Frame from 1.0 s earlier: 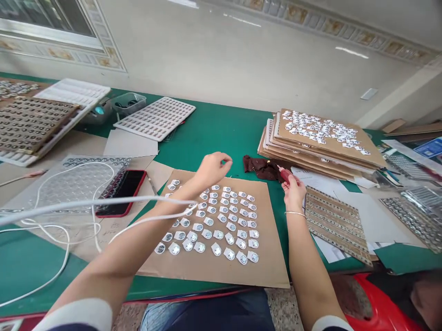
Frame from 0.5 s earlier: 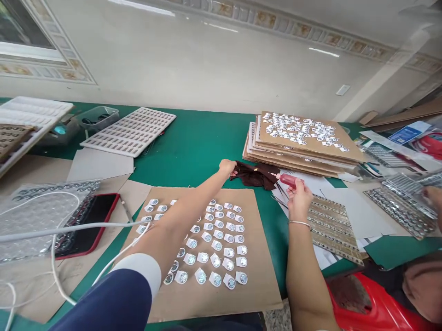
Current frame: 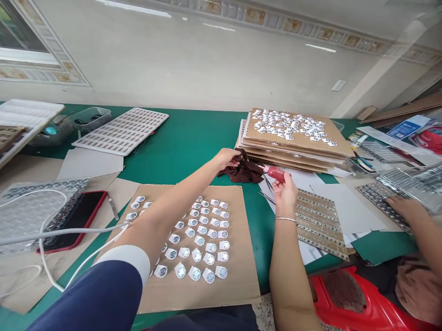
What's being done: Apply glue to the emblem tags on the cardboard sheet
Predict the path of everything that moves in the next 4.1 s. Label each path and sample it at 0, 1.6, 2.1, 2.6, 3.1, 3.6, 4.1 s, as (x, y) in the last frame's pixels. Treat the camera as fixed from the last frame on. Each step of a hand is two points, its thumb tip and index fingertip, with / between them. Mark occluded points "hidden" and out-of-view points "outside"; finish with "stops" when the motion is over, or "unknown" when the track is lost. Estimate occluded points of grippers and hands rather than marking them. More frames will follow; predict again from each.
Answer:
red glue squeeze bottle: (276, 174) (272, 178) (270, 183) (267, 188) (264, 193) (268, 193) (257, 195)
dark brown cloth: (244, 169) (234, 175) stops
thin metal pick tool: (113, 208) (113, 208) (113, 208) (113, 208) (126, 200) (98, 188) (104, 206)
left hand: (241, 153)/(240, 156) (151, 186)/(156, 178) (89, 245)/(93, 233) (92, 227)/(90, 222) (115, 199)/(117, 198) (99, 203)/(103, 198) (112, 214)/(113, 215)
right hand: (288, 172)/(286, 176) (283, 184)/(282, 187) unknown

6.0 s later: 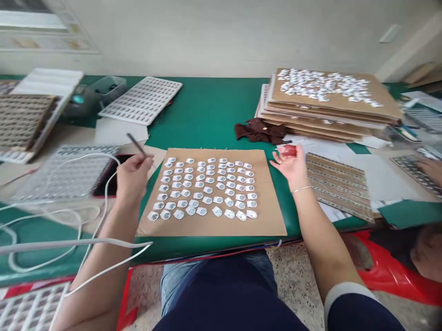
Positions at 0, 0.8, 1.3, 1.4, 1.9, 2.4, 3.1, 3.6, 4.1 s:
red glue squeeze bottle: (289, 151) (286, 152) (284, 158) (285, 158) (292, 155) (292, 141) (275, 148) (267, 161) (257, 177)
thin metal pick tool: (138, 147) (188, 215) (105, 219) (106, 214) (110, 201) (211, 181) (233, 168) (211, 208) (217, 226)
left hand: (157, 159)/(157, 156) (205, 210)/(208, 205) (127, 210)/(128, 210) (131, 207)/(132, 208) (139, 193)/(138, 193) (225, 183)/(227, 184) (251, 179)/(248, 178) (222, 208)/(229, 203) (225, 216)/(230, 216)
right hand: (299, 144)/(285, 149) (297, 146)/(282, 152) (293, 149)/(281, 158) (294, 149)/(281, 158) (306, 147)/(294, 155) (311, 126)/(286, 139) (285, 143)/(262, 151) (270, 152)/(261, 160) (253, 175)/(250, 176)

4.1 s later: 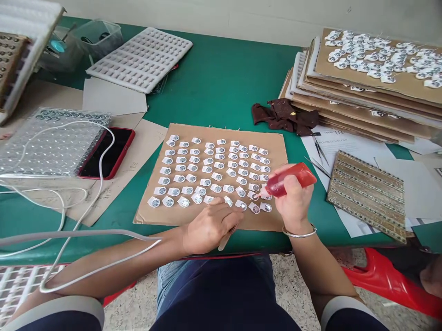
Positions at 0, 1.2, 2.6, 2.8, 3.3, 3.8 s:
red glue squeeze bottle: (289, 180) (262, 188) (256, 189) stops
thin metal pick tool: (227, 235) (236, 260) stops
left hand: (236, 221)/(243, 221) (239, 230)/(243, 225) stops
right hand: (285, 177)/(277, 176) (246, 191)/(251, 190) (243, 188)/(248, 192) stops

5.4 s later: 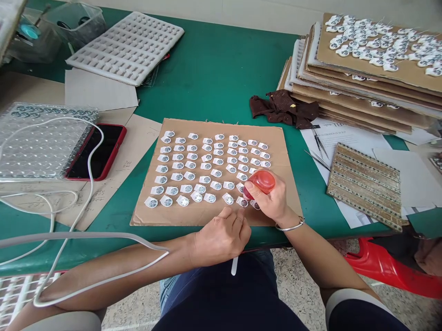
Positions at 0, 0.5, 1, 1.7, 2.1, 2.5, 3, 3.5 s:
red glue squeeze bottle: (260, 183) (318, 160) (410, 111) (334, 121) (336, 118) (341, 113) (334, 114) (319, 118)
dark brown cloth: (284, 109) (284, 109) (284, 109) (295, 102) (309, 102) (303, 102) (306, 105) (294, 114)
thin metal pick tool: (236, 258) (233, 248) (235, 78) (222, 102) stops
left hand: (241, 228)/(244, 222) (238, 225)/(243, 222) (243, 84)/(234, 106) (271, 102)/(270, 107) (303, 109)/(300, 110) (305, 101)/(296, 103) (313, 92)/(307, 97) (296, 98)/(300, 100)
right hand: (246, 183)/(251, 186) (334, 149)/(312, 155) outside/(395, 105) (342, 114)/(333, 118) (341, 112)/(332, 116) (352, 108)/(341, 114) (347, 110)/(332, 115) (324, 120)/(319, 118)

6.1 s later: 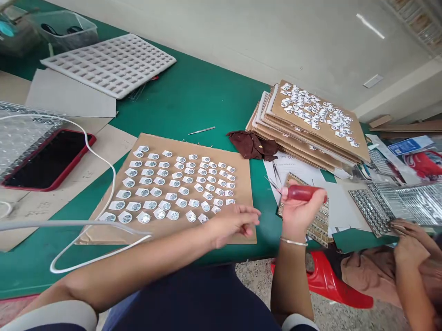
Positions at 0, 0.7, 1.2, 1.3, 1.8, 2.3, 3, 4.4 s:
red glue squeeze bottle: (304, 193) (271, 148) (272, 151) (272, 151) (273, 151) (273, 151) (275, 152) (275, 144)
dark brown cloth: (253, 145) (253, 145) (253, 145) (253, 145) (253, 145) (253, 145) (253, 145) (246, 133)
left hand: (260, 213)/(259, 213) (105, 140)/(108, 137) (117, 145)/(119, 141) (117, 145)/(119, 141) (118, 145)/(120, 142) (118, 146)/(120, 142) (119, 146)/(120, 143) (251, 138)/(247, 136)
right hand: (319, 190)/(302, 185) (269, 140)/(269, 146) (271, 142)/(269, 149) (271, 143)/(269, 149) (272, 144)/(270, 149) (274, 143)/(270, 149) (278, 143)/(272, 149) (272, 136)/(271, 141)

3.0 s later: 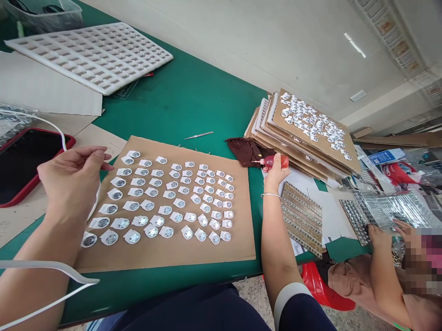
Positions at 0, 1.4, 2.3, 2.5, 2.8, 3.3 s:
red glue squeeze bottle: (276, 162) (276, 154) (270, 156) (274, 156) (272, 160) (266, 160)
dark brown cloth: (244, 151) (244, 139) (243, 143) (245, 141) (247, 144) hidden
left hand: (107, 153)/(108, 148) (251, 145)/(247, 143) (249, 149)/(248, 152) stops
right hand: (280, 154)/(273, 159) (274, 146)/(272, 150) (272, 150)/(268, 152) (273, 149)/(270, 152) (275, 153)/(269, 154) (269, 154)/(265, 155)

